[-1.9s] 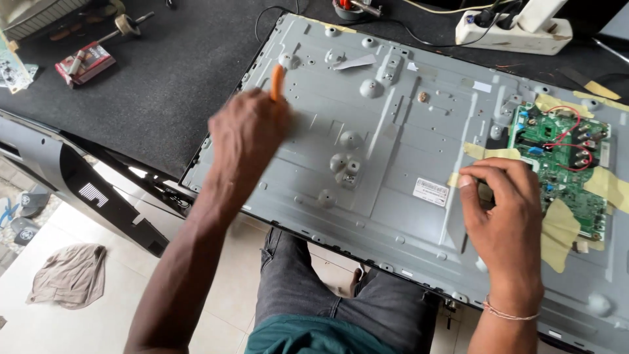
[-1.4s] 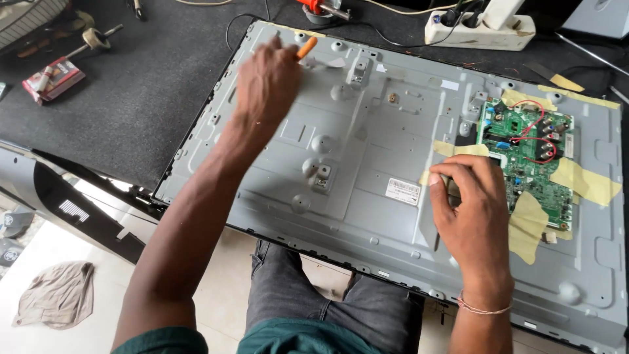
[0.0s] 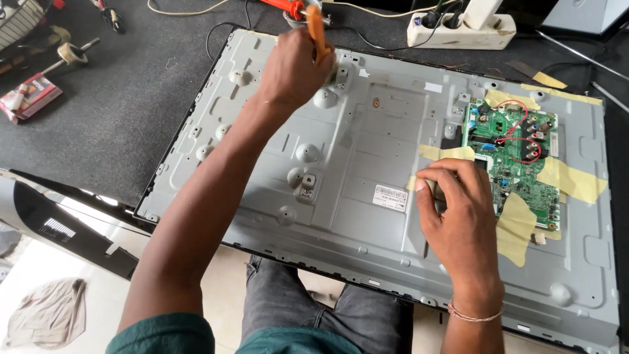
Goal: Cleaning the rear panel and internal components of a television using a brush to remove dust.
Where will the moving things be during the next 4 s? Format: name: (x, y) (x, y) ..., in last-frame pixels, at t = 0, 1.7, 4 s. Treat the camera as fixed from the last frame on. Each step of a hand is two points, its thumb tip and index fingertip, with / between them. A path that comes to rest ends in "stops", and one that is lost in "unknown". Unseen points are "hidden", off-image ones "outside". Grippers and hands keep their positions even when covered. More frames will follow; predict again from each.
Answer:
orange-handled dusting brush: (320, 47) hidden (322, 15)

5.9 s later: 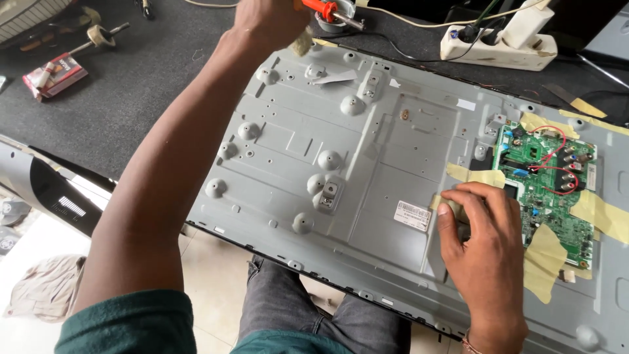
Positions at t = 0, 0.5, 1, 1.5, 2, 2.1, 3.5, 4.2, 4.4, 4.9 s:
orange-handled dusting brush: hidden (309, 43) (315, 46) (332, 53) (349, 48) (326, 33) (310, 97) (254, 69) (255, 98) (259, 151)

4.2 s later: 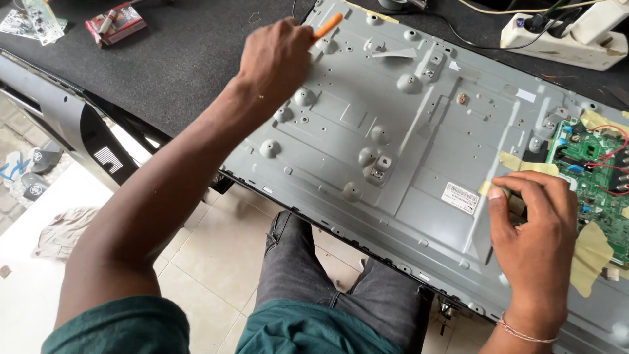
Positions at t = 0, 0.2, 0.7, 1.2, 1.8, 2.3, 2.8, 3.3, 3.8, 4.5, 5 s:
orange-handled dusting brush: (316, 35) (317, 64) (319, 116) (318, 5) outside (259, 37) (191, 80) (179, 128) (169, 147) (264, 195) (369, 308)
left hand: (308, 43)/(303, 51) (322, 65)/(313, 74) (320, 115)/(315, 131) (320, 9)/(321, 15) outside (280, 60)/(283, 48) (215, 99)/(221, 92) (203, 142)/(200, 152) (186, 143)/(179, 149) (281, 193)/(276, 183) (375, 278)/(379, 262)
right hand: (496, 193)/(494, 184) (496, 194)/(493, 185) (493, 194)/(493, 184) (496, 192)/(493, 183) (497, 189)/(495, 182) (502, 192)/(500, 183) (507, 187)/(502, 179) (502, 189)/(500, 183) stops

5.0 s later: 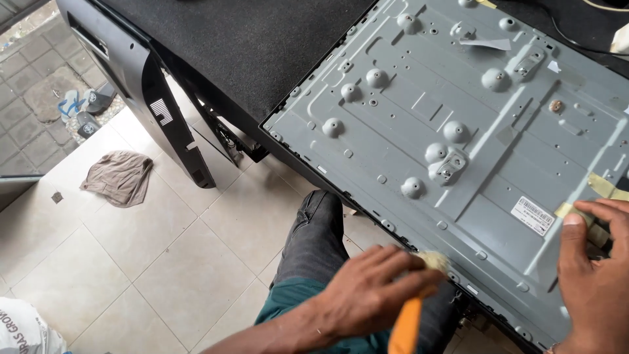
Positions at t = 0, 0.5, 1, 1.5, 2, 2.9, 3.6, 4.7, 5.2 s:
orange-handled dusting brush: (413, 307) (372, 224) (247, 132) (273, 118) (265, 57) (257, 101) (353, 206) (437, 239) (473, 241)
left hand: (423, 279)/(432, 263) (372, 203)/(376, 193) (269, 125)/(263, 113) (305, 126)/(299, 118) (293, 66)/(294, 60) (277, 117)/(270, 133) (366, 205)/(370, 193) (445, 248)/(426, 244) (465, 251)/(463, 240)
right hand: (577, 217)/(577, 207) (575, 219)/(577, 207) (572, 215)/(575, 205) (571, 219)/(574, 207) (570, 216)/(575, 206) (574, 216)/(578, 205) (569, 221)/(574, 210) (574, 214)/(567, 204) (509, 257)/(515, 224)

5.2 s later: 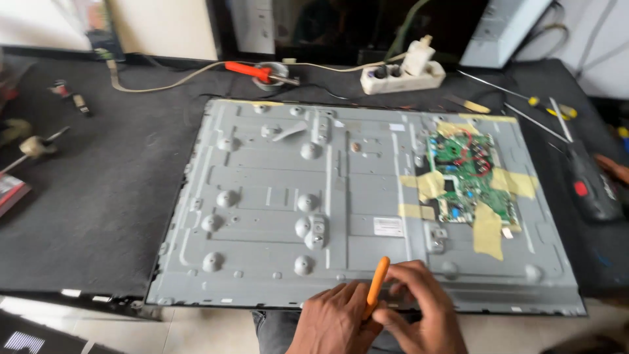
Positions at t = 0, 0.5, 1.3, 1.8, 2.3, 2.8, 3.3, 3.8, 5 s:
orange-handled dusting brush: (374, 293) (518, 340) outside outside outside outside outside outside outside
left hand: (374, 304)/(367, 297) (406, 242)/(400, 241) (390, 171)/(389, 164) (370, 156)/(375, 154) (369, 161)/(371, 159) stops
right hand: (387, 304)/(381, 271) (493, 330)/(496, 324) (542, 331)/(560, 323) (508, 332)/(524, 323) (493, 334)/(498, 325) (520, 323)/(525, 322) (416, 333)/(425, 317) (445, 327)/(451, 317) (394, 323)/(399, 315)

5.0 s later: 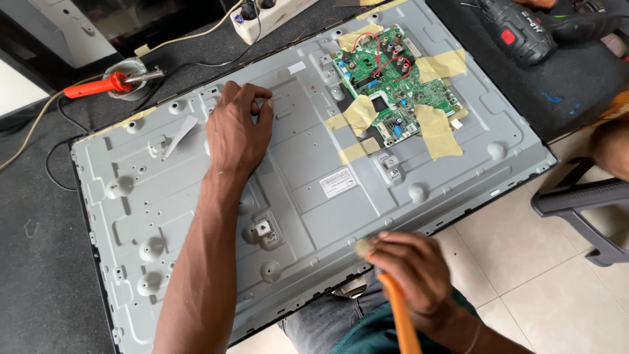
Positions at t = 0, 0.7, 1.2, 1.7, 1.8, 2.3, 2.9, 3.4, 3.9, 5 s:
orange-handled dusting brush: (392, 293) (341, 309) (381, 296) (503, 223) (500, 219) (469, 245) (332, 299) (439, 259) (294, 328) outside
right hand: (369, 267)/(372, 253) (322, 295)/(324, 272) (360, 269)/(356, 258) (455, 228)/(453, 210) (456, 227)/(450, 207) (444, 210)/(433, 204) (316, 279)/(311, 266) (409, 227)/(407, 219) (279, 297)/(278, 290) (277, 329)/(263, 320)

